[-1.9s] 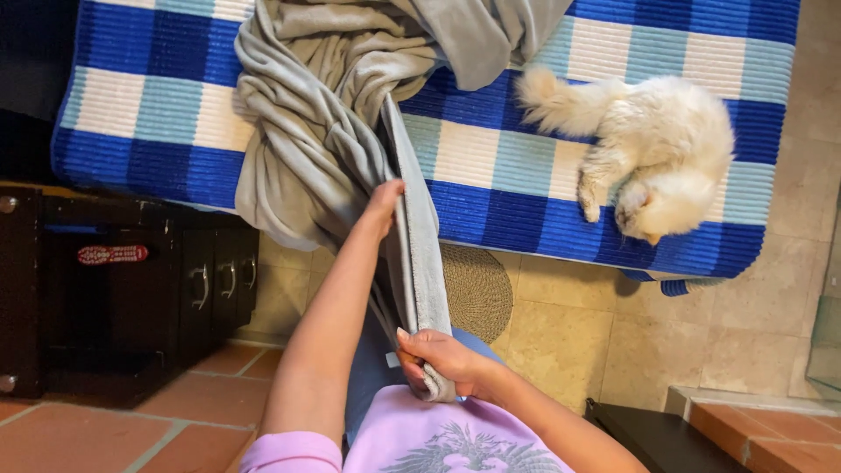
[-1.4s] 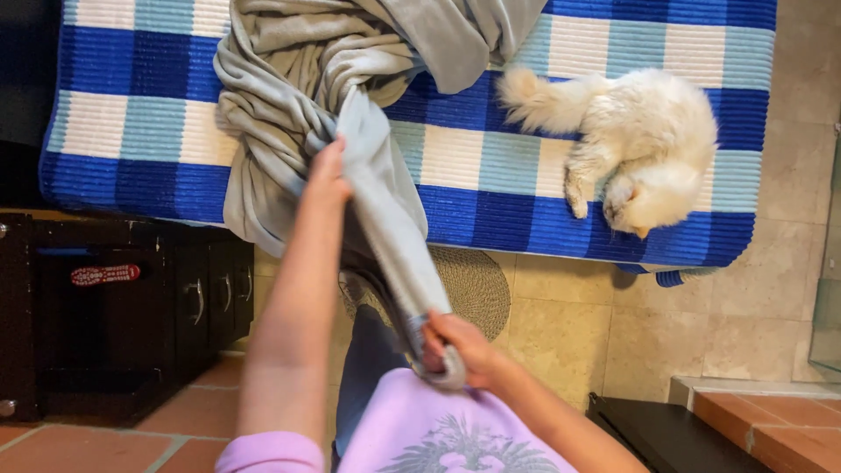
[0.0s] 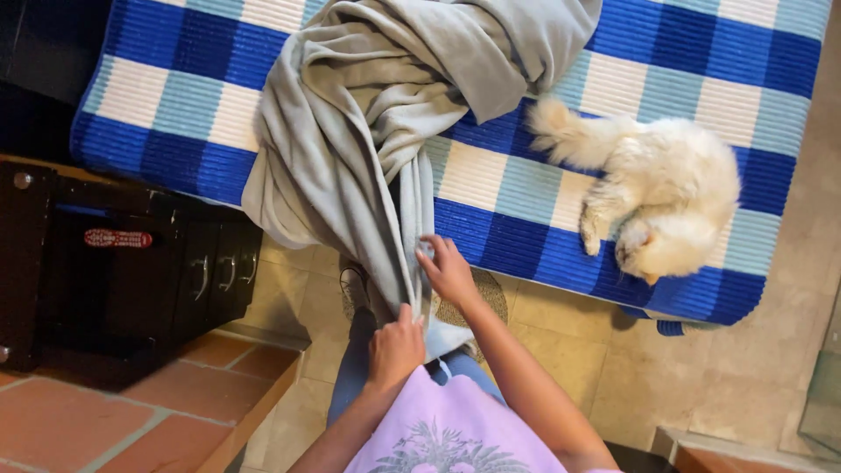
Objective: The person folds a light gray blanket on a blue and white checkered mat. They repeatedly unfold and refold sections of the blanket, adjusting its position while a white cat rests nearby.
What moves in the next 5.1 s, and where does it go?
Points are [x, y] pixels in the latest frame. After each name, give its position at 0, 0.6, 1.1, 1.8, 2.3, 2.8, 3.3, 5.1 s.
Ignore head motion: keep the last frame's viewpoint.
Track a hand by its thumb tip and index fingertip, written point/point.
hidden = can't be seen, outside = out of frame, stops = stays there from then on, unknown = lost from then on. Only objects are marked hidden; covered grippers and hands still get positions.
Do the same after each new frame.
light gray blanket: [374, 118] [373, 125] [363, 118] [352, 129] [366, 126] [354, 129] [377, 132] [342, 73]
left hand: [421, 322]/[411, 317] [447, 369]/[436, 364] [415, 350]/[403, 353] [403, 381]/[378, 387] [388, 401]/[387, 382] [335, 303]/[336, 289] [397, 254]/[385, 245] [302, 280]/[292, 290]
right hand: [418, 255]/[422, 244] [399, 212]/[410, 218] [368, 177]/[373, 185] [428, 133]/[414, 136] [437, 149]/[435, 145] [346, 327]/[353, 323] [358, 335]/[363, 333] outside

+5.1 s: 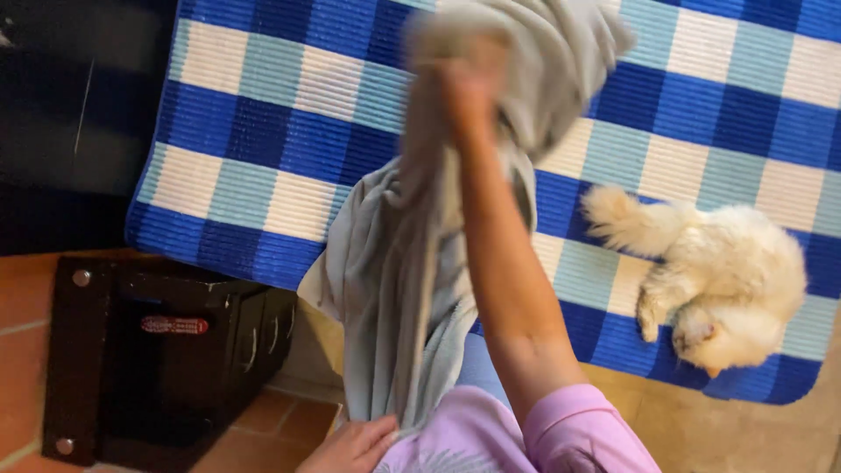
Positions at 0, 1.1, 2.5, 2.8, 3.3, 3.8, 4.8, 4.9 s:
light gray blanket: [427, 210] [356, 168] [342, 166] [350, 173] [383, 179] [463, 194] [475, 176] [474, 181]
left hand: [400, 439]/[387, 446] [411, 433]/[412, 438] [351, 385]/[361, 372] [411, 378]/[393, 353] [430, 384]/[431, 385] [439, 397]/[438, 396] [464, 272]/[444, 267] [459, 270]/[439, 266]
right hand: [450, 82]/[454, 58] [381, 253]/[370, 229] [472, 93]/[474, 96] [465, 83]/[482, 85] [532, 30]/[506, 36] [433, 286]/[443, 273] [464, 324]/[466, 316] [465, 317]/[464, 310]

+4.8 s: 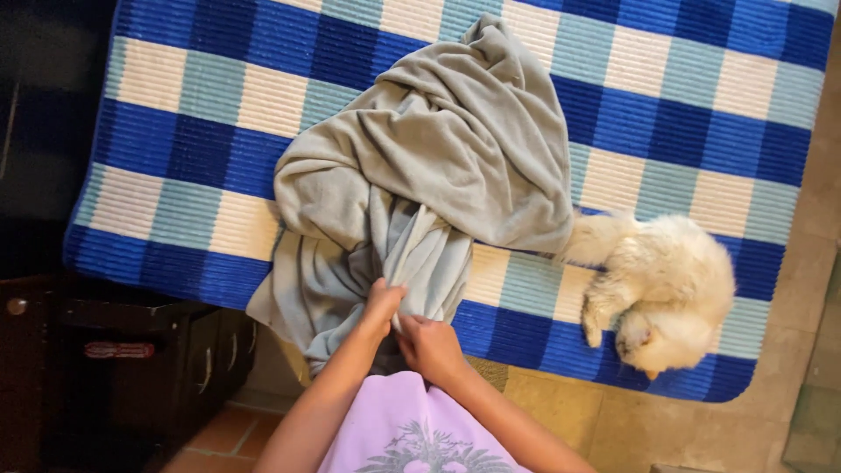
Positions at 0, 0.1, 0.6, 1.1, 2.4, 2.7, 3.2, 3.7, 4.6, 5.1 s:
light gray blanket: [414, 191] [415, 195] [407, 194] [381, 125] [373, 155] [386, 164] [390, 171] [392, 173] [392, 181] [388, 183]
left hand: [407, 284]/[391, 279] [403, 283]/[386, 278] [403, 335]/[391, 327] [426, 310]/[397, 291] [454, 185]/[450, 206] [383, 168]/[384, 171] [484, 279]/[478, 272] [447, 244]/[437, 245] [448, 243]/[448, 246] [473, 261]/[472, 245]
right hand: [401, 339]/[403, 330] [404, 331]/[405, 324] [484, 195]/[479, 196] [364, 138]/[371, 95] [495, 299]/[478, 287] [532, 344]/[522, 339] [462, 232]/[484, 219] [461, 254]/[463, 244] [498, 261]/[489, 249] [491, 283]/[492, 248]

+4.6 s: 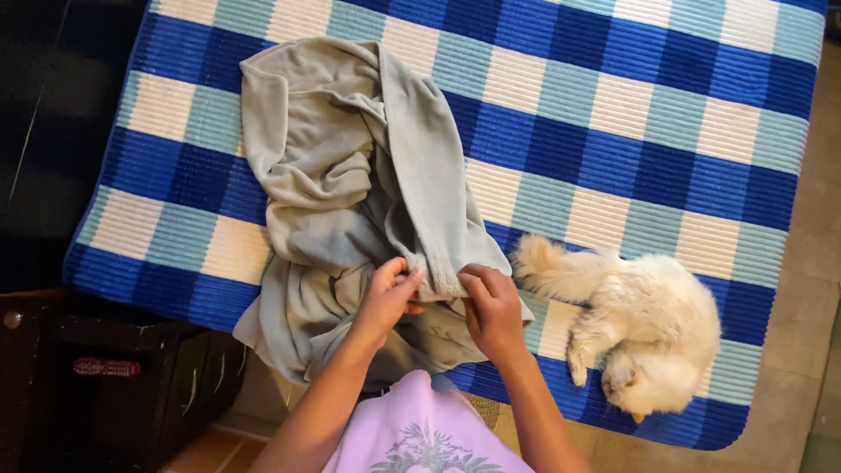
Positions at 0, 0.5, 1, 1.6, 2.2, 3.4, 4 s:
light gray blanket: [368, 210] [365, 212] [373, 212] [397, 220] [383, 231] [405, 254] [370, 258]
left hand: [421, 271]/[423, 274] [446, 290]/[447, 275] [471, 283]/[482, 272] [453, 255]/[469, 252] [510, 296]/[516, 289] [380, 252]/[387, 244] [455, 316]/[449, 313]
right hand: [467, 292]/[458, 279] [461, 313]/[461, 279] [538, 329]/[529, 314] [586, 368]/[576, 359] [499, 331]/[505, 296] [620, 365]/[619, 356] [444, 327]/[458, 291]

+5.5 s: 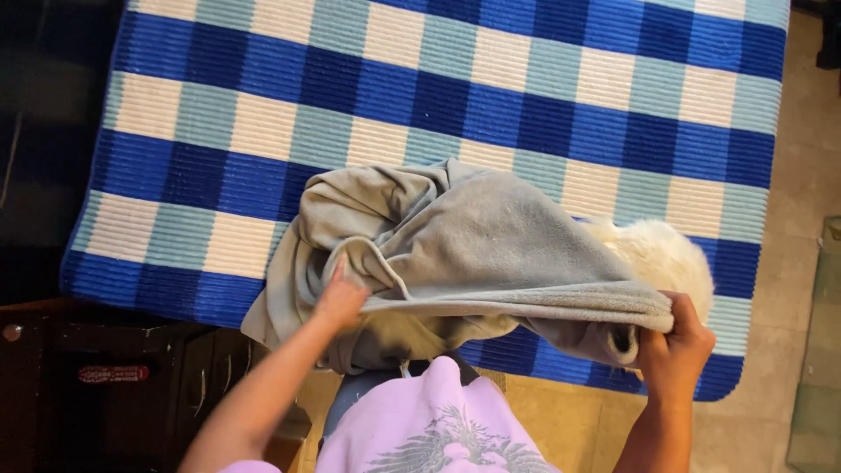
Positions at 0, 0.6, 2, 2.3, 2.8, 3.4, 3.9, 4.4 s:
light gray blanket: [427, 263] [392, 254] [446, 189] outside [405, 185] [387, 207] [398, 215] [381, 239]
left hand: [366, 319]/[365, 296] [226, 243]/[178, 228] [299, 88]/[293, 85] outside [235, 188]/[181, 171] [238, 213]/[180, 210] [404, 263]/[376, 239] [406, 297]/[374, 271]
right hand: [654, 316]/[651, 302] [633, 308]/[638, 293] [593, 112]/[593, 106] outside [570, 235]/[567, 209] [555, 262]/[563, 252] [469, 310]/[496, 258] [445, 306]/[425, 274]

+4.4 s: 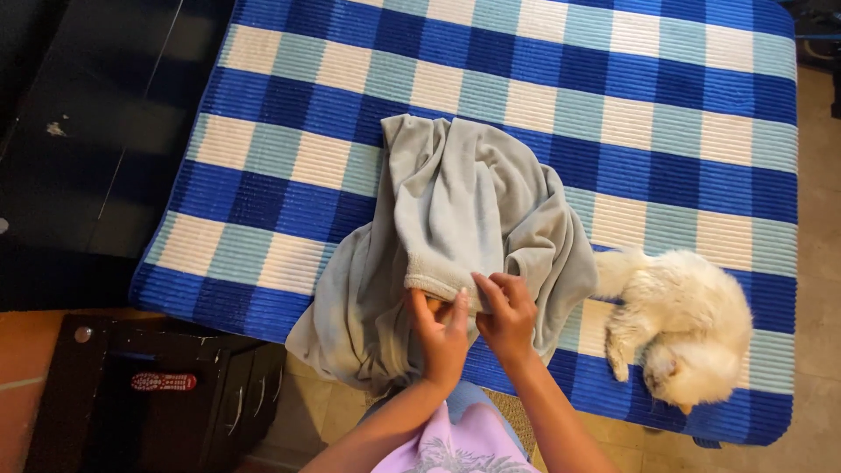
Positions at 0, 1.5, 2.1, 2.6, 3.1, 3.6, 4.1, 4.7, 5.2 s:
light gray blanket: [440, 243] [487, 261] [511, 267] [512, 269] [521, 269] [500, 251] [548, 271] [565, 265] [539, 268]
left hand: [463, 292]/[433, 270] [453, 273]/[469, 244] [445, 261]/[458, 254] [488, 307]/[480, 288] [468, 301]/[473, 297] [563, 328]/[570, 325] [531, 314]/[529, 294] [438, 195]/[443, 190] [395, 247]/[399, 241]
right hand: [494, 308]/[479, 274] [732, 438]/[712, 421] [829, 431]/[817, 450] outside outside [544, 340]/[556, 316] [773, 381]/[786, 372] outside [796, 345]/[799, 343]

